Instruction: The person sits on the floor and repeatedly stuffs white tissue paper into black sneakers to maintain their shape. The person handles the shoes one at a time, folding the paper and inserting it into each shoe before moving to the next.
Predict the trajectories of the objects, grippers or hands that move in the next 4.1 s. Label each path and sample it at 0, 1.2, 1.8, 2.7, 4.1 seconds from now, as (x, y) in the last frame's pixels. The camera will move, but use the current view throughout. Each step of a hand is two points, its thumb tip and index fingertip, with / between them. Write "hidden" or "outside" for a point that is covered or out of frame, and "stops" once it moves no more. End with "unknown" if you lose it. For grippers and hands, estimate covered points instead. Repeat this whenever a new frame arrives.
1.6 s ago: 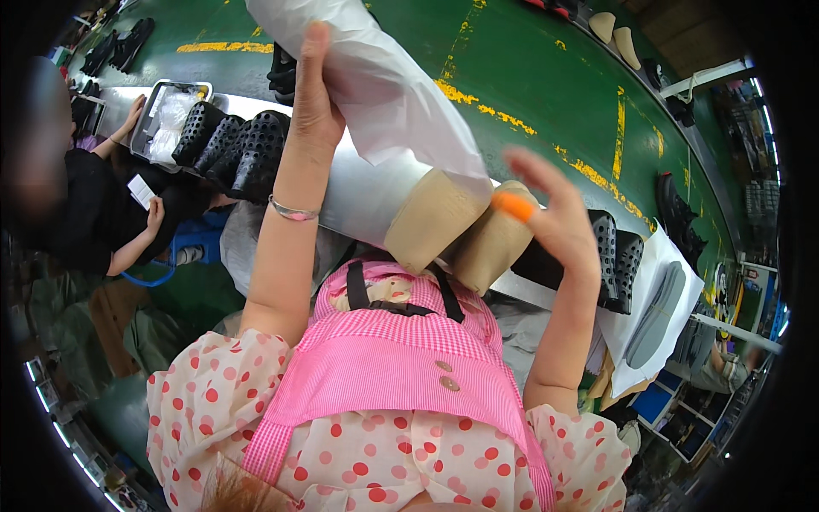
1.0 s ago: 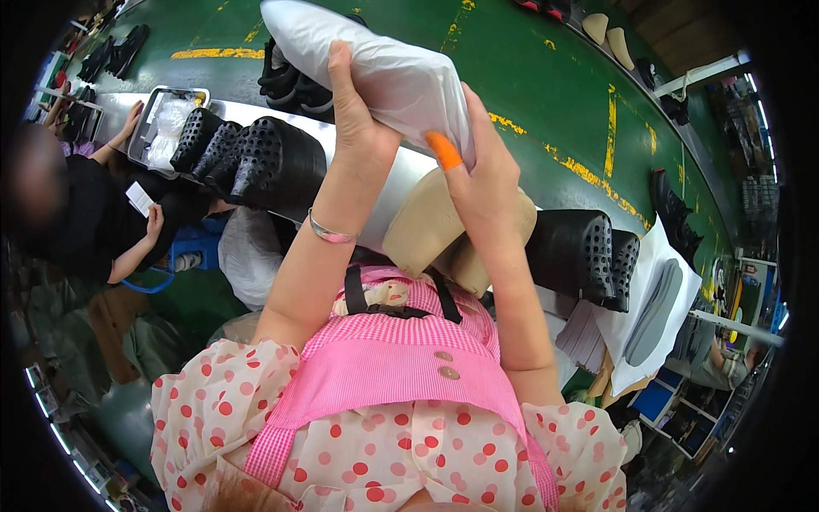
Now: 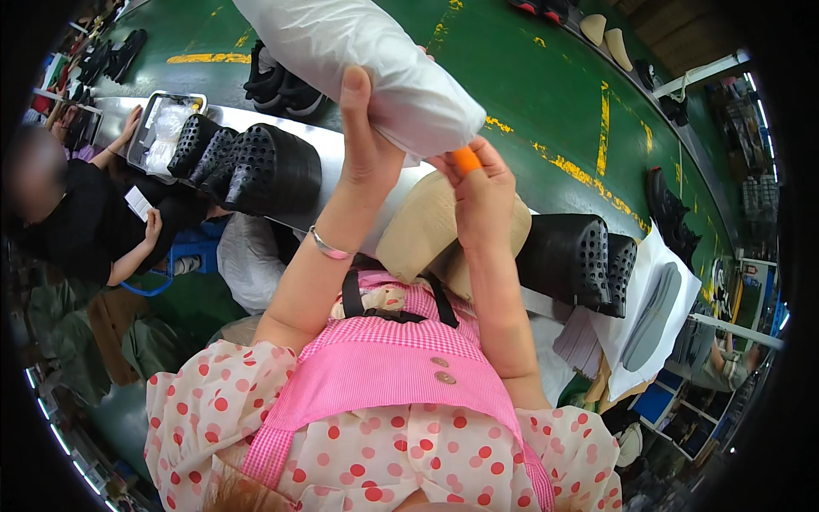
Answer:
tissue-wrapped shoe insert: (365, 67) (407, 94) (421, 91) (434, 124) (492, 160)
black lace-up sneaker: (305, 92) (305, 92) (305, 92) (305, 92) (440, 52)
left hand: (343, 68)/(401, 48) (394, 111)/(427, 101) (411, 116)/(438, 105) (397, 56)/(383, 61) (438, 85)/(451, 67)
right hand: (469, 141)/(456, 127) (517, 133)/(475, 128) (455, 169)/(510, 111) (446, 181)/(481, 136) (492, 195)/(532, 189)

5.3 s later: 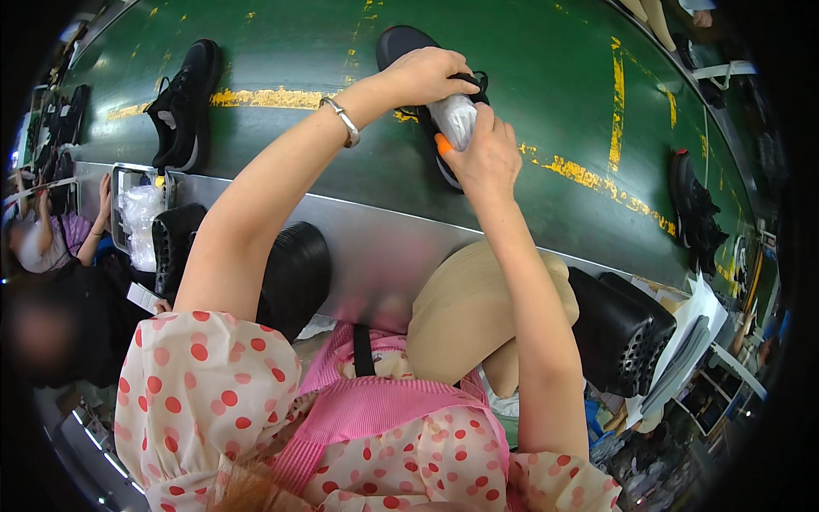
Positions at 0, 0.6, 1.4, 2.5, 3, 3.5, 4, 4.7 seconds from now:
tissue-wrapped shoe insert: (453, 119) (444, 121) (421, 123) (408, 121) (400, 124) hidden hidden (382, 112)
black lace-up sneaker: (429, 102) (427, 103) (406, 113) (382, 110) (385, 111) (384, 105) (389, 112) (382, 102)
left hand: (470, 87)/(465, 80) (455, 90)/(453, 81) (434, 106)/(438, 95) (419, 103)/(425, 93) (413, 103)/(418, 95) (420, 104)/(424, 99) (409, 114)/(411, 108) (385, 117)/(360, 126)
right hand: (447, 140)/(477, 115) (464, 127)/(478, 97) (443, 132)/(459, 109) (445, 93)/(413, 98) (418, 116)/(431, 86) (425, 106)/(432, 85) (417, 111)/(427, 96) (395, 110)/(418, 103)

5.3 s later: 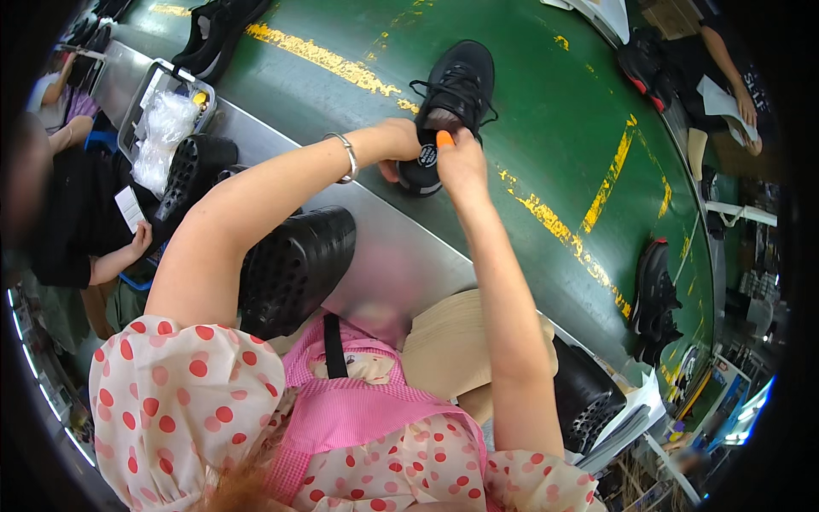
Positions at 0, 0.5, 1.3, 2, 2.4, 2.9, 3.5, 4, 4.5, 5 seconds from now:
black lace-up sneaker: (448, 115) (448, 110) (338, 47) (300, 2) (300, 2) (300, 2) (300, 2) (300, 2) hidden hidden
black sneaker with gray sole: hidden hidden hidden (212, 3) (198, 31) (205, 29) outside outside stops
tan cardboard shoe insert: hidden hidden hidden hidden hidden hidden hidden hidden (458, 327) (459, 347)
left hand: (420, 154)/(398, 160) (415, 139)/(406, 143) (307, 31)/(305, 9) (197, 43)/(204, 32) (187, 46)/(174, 33) (194, 18)/(185, 19) outside (498, 188)/(515, 159) (477, 336)/(456, 278) (482, 307)/(489, 287)
right hand: (444, 142)/(454, 136) (453, 149)/(447, 133) (541, 346)/(550, 318) (536, 347)/(537, 332) (513, 319)/(511, 307) (516, 328)/(513, 316) (510, 327)/(514, 309) (519, 324)/(532, 303) (496, 363)/(521, 347) (480, 313)/(494, 303)

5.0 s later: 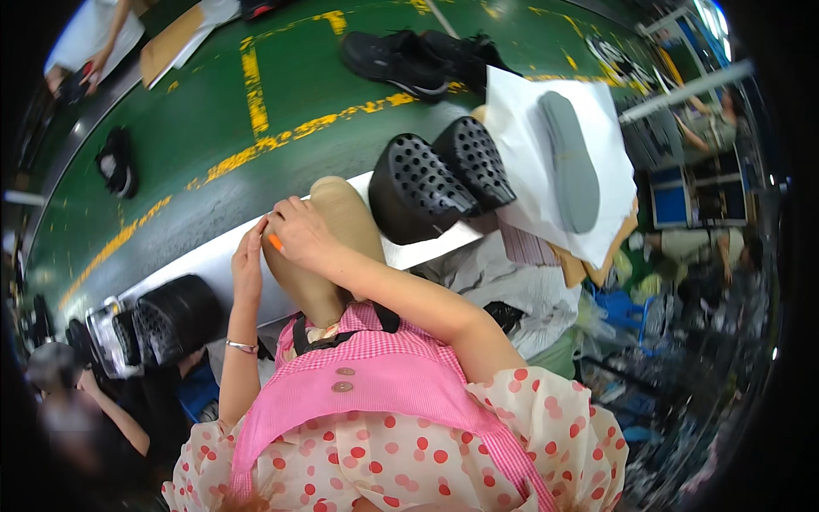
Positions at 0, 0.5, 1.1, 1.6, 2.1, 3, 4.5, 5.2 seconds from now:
tan cardboard shoe insert: (301, 271) (289, 263) (308, 237) (384, 240) (392, 229) (328, 244) (185, 183) (212, 215)
white tissue paper sheet: hidden hidden (549, 161) (549, 161) (554, 124) (612, 135) (283, 210) (298, 234)
bundle of gray insoles: (569, 160) (569, 160) (569, 151) (601, 119) (605, 134) hidden (592, 151) (592, 151)
stack of tan cardboard inserts: (305, 279) (293, 274) (276, 259) (262, 246) stops
left hand: (256, 233)/(266, 219) (227, 228)/(249, 212) (251, 219)/(281, 194) (335, 220)/(354, 195) (337, 215)/(354, 193) (275, 228)/(300, 207) (200, 224)/(212, 204) (223, 232)/(244, 211)
right hand: (277, 237)/(274, 222) (266, 229)/(263, 212) (558, 180)/(586, 141) (597, 148)/(614, 126) (576, 147)/(577, 136) (658, 96)/(647, 83) (267, 202)/(250, 148) (262, 185)/(265, 157)

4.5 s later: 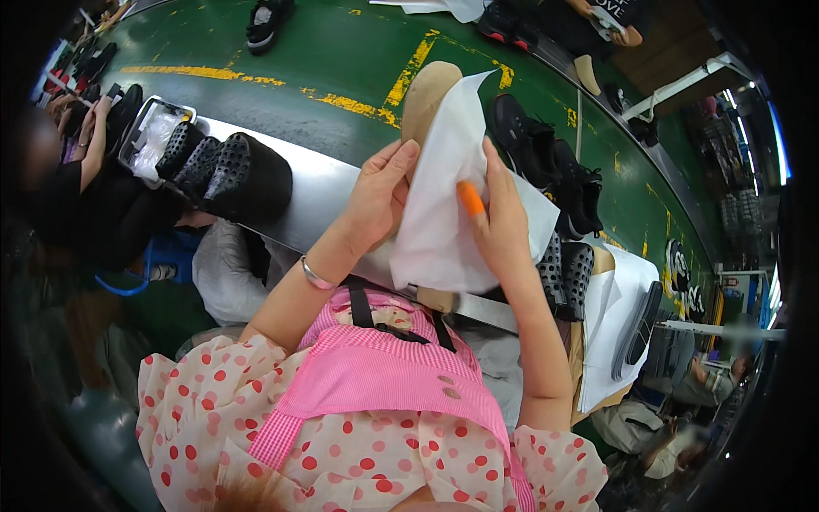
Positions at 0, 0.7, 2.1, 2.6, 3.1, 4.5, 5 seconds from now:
tan cardboard shoe insert: (429, 109) (407, 148) hidden hidden hidden hidden hidden
white tissue paper sheet: (454, 198) (444, 223) (424, 168) (435, 181) (459, 153) (425, 164) (422, 169)
left hand: (408, 146)/(430, 144) (404, 168)/(429, 171) (407, 135)/(428, 135) (411, 123)/(432, 127) (427, 174)/(448, 138) (407, 101)/(429, 118) (416, 97)/(430, 113)
right hand: (466, 186)/(488, 141) (492, 176)/(505, 161) (441, 148)/(455, 110) (453, 190)/(460, 181) (459, 165)/(479, 164) (474, 169)/(456, 159) (466, 160)/(441, 152)

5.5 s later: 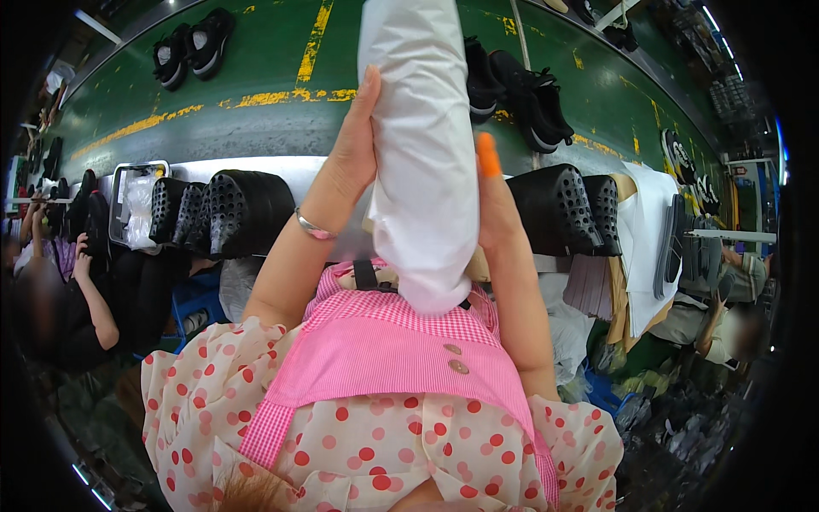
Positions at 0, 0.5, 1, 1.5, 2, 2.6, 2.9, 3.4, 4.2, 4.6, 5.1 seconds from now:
white tissue paper sheet: (422, 147) (411, 97) (399, 109) (390, 101) (442, 104) (425, 137) (380, 130) (407, 114) (396, 126) (376, 138) (414, 114)
left hand: (369, 63)/(416, 71) (365, 44)/(383, 43) (344, 92)/(391, 84) (331, 88)/(386, 74) (392, 104)/(400, 91) (344, 69)/(364, 88) (288, 74)/(316, 80) (317, 93)/(357, 79) (372, 151)/(384, 127) (352, 116)/(378, 115) (351, 98)/(359, 105)
right hand: (478, 134)/(431, 130) (412, 187)/(414, 168) (439, 153)/(448, 129) (446, 153)/(439, 140) (520, 141)/(498, 128) (492, 146)/(481, 153) (457, 132)/(441, 133) (480, 141)/(455, 128) (462, 157)/(433, 148) (426, 182)/(451, 147) (423, 164)/(463, 134)

